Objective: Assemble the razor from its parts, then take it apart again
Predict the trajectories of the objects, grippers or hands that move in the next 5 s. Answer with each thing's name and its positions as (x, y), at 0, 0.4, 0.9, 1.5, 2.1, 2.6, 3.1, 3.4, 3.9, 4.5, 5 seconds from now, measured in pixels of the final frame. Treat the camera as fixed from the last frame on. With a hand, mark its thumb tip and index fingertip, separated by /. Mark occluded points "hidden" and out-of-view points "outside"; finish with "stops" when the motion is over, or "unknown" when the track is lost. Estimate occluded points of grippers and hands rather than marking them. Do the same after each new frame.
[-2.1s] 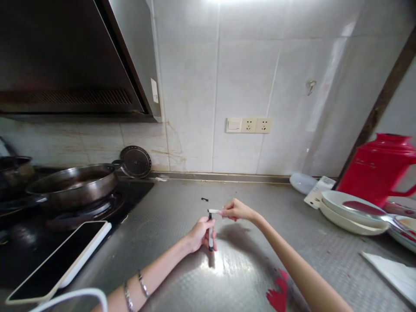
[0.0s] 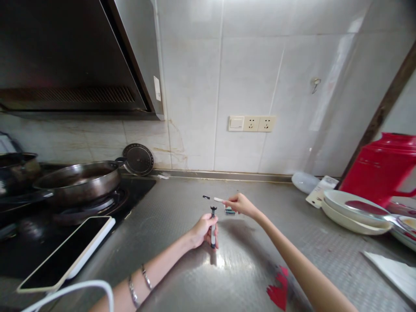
black and silver razor handle: (213, 229) (209, 222) (206, 218) (204, 215) (204, 215) (205, 218) (206, 219) (207, 219) (208, 221) stops
white toothbrush: (228, 203) (232, 194) (237, 190) (224, 213) (219, 225) stops
left hand: (219, 217)/(217, 220) (214, 210)/(211, 215) (211, 206)/(208, 210) (209, 204)/(207, 207) (209, 204)/(208, 207) (211, 206)/(208, 209) (212, 208)/(210, 211) (213, 209)/(210, 212) (214, 210)/(212, 213) stops
right hand: (223, 201)/(226, 210) (229, 194)/(230, 200) (235, 188)/(233, 196) (225, 209)/(225, 216) (220, 213)/(220, 218) (234, 206)/(232, 207) (234, 209)/(231, 208) (233, 209)/(231, 209) stops

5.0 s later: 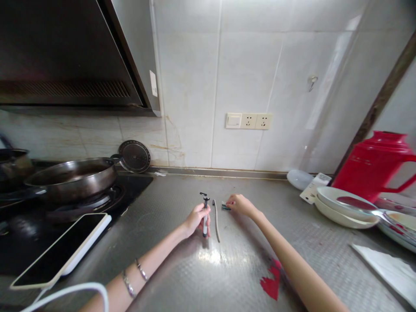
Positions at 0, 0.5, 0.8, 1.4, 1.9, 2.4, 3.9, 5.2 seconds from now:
black and silver razor handle: (205, 218) (206, 219) (205, 218) (204, 212) (205, 211) (202, 207) (201, 206) (213, 203)
dark razor cartridge: (226, 205) (226, 205) (225, 204) (222, 199) (214, 203) (211, 199) (213, 187) (212, 184)
left hand: (212, 209)/(209, 211) (212, 209)/(209, 211) (211, 206)/(210, 209) (210, 204)/(210, 204) (211, 204)/(210, 204) (207, 198)/(205, 200) (202, 198)/(204, 203) (214, 201)/(216, 204)
right hand: (228, 205)/(229, 209) (228, 204)/(228, 207) (228, 203)/(228, 207) (224, 199)/(223, 203) (217, 202)/(217, 207) (219, 200)/(214, 197) (219, 191)/(214, 188) (220, 188)/(214, 184)

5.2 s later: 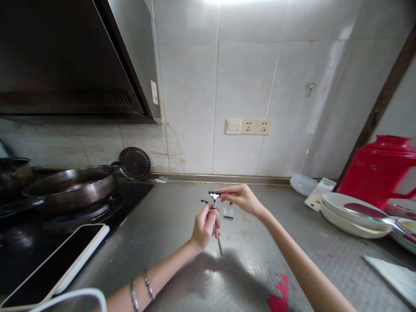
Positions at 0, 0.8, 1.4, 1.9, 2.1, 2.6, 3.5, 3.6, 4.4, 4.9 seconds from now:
black and silver razor handle: (214, 213) (215, 215) (215, 212) (208, 198) (204, 197) (206, 202) (210, 216) (209, 217) (209, 223) (209, 223)
dark razor cartridge: (214, 192) (214, 195) (214, 193) (209, 184) (202, 181) (202, 183) (207, 207) stops
left hand: (216, 210)/(218, 214) (217, 211)/(219, 216) (217, 210)/(220, 215) (210, 197)/(214, 199) (208, 192)/(209, 194) (211, 194)/(207, 197) (192, 189)/(195, 197) (191, 188)/(195, 196) (194, 201)/(196, 197) (204, 202)/(205, 204)
right hand: (221, 197)/(216, 192) (221, 198)/(215, 195) (221, 197)/(215, 193) (224, 193)/(218, 187) (220, 196)/(216, 194) (206, 210)/(210, 215) (210, 220)/(214, 226) (210, 220)/(213, 226) (216, 214)/(221, 223) (235, 206)/(237, 213)

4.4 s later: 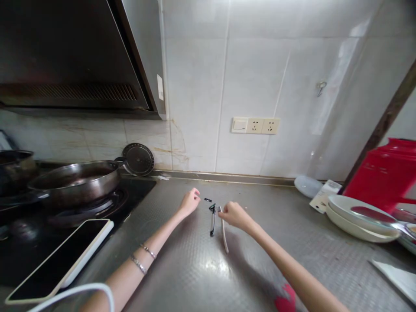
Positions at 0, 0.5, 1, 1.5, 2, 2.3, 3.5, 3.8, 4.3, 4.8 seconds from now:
black razor cartridge with green strip: (208, 199) (208, 199) (210, 199) (210, 196) (221, 193) (223, 196) (224, 195) (224, 196) (235, 203) (235, 210)
left hand: (198, 198)/(200, 195) (207, 200)/(209, 202) (211, 200)/(210, 205) (209, 198)/(209, 202) (219, 194)/(220, 195) (222, 196)/(223, 198) (221, 194)/(220, 198) (222, 195)/(221, 199) (224, 213)/(226, 199) (232, 219)/(234, 209)
right hand: (222, 213)/(226, 222) (241, 206)/(242, 212) (243, 207)/(243, 214) (242, 204)/(243, 212) (231, 200)/(226, 192) (228, 205)/(223, 191) (229, 199)/(228, 196) (229, 199)/(228, 198) (240, 205)/(240, 206) (240, 211)/(240, 211)

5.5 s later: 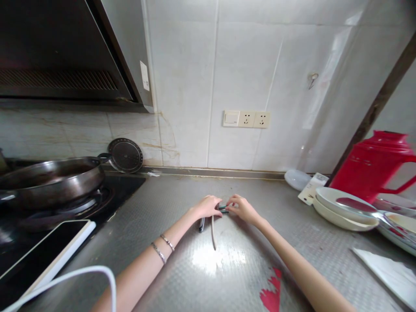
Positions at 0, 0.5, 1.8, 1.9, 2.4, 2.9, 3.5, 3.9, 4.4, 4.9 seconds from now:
black and silver razor handle: (202, 223) (202, 223) (200, 219) (200, 220) (231, 204) (268, 216) (268, 219) stops
white toothbrush: (213, 226) (213, 226) (213, 226) (213, 226) (213, 226) (213, 226) (213, 225) (217, 225) (260, 219) (278, 222)
dark razor cartridge: hidden hidden (202, 203) (201, 203) (227, 191) (258, 202) stops
left hand: (224, 217)/(221, 208) (224, 218)/(223, 207) (179, 198)/(176, 207) (180, 199)/(176, 208) (189, 204)/(185, 209) (213, 225)/(205, 227) (213, 225)/(209, 227) (215, 223)/(213, 225) (249, 220)/(246, 220) (261, 219)/(254, 217)
right hand: (227, 208)/(227, 208) (228, 206)/(227, 206) (201, 221)/(203, 216) (201, 221)/(202, 216) (231, 206)/(234, 209) (270, 220)/(275, 227) (270, 221)/(276, 228) (268, 218)/(272, 225) (248, 204)/(254, 215) (262, 206)/(266, 215)

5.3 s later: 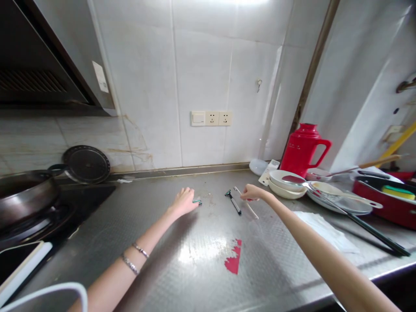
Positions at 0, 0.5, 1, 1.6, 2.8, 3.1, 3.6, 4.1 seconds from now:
black razor cartridge with green strip: (197, 202) (197, 202) (197, 201) (222, 209) (253, 200) stops
clear plastic cartridge case: (198, 202) (198, 202) (197, 201) (222, 208) (253, 199) (253, 200) stops
left hand: (197, 203)/(194, 195) (193, 208)/(194, 195) (193, 206)/(195, 196) (218, 217)/(218, 201) (184, 201)/(184, 196) (173, 199)/(173, 194) (154, 202)/(155, 198) (155, 206)/(155, 200)
right hand: (244, 198)/(248, 202) (241, 201)/(247, 204) (244, 193)/(249, 199) (229, 218)/(221, 202) (258, 206)/(247, 196) (258, 206)/(247, 196) (245, 194)/(231, 191) (220, 203)/(211, 192)

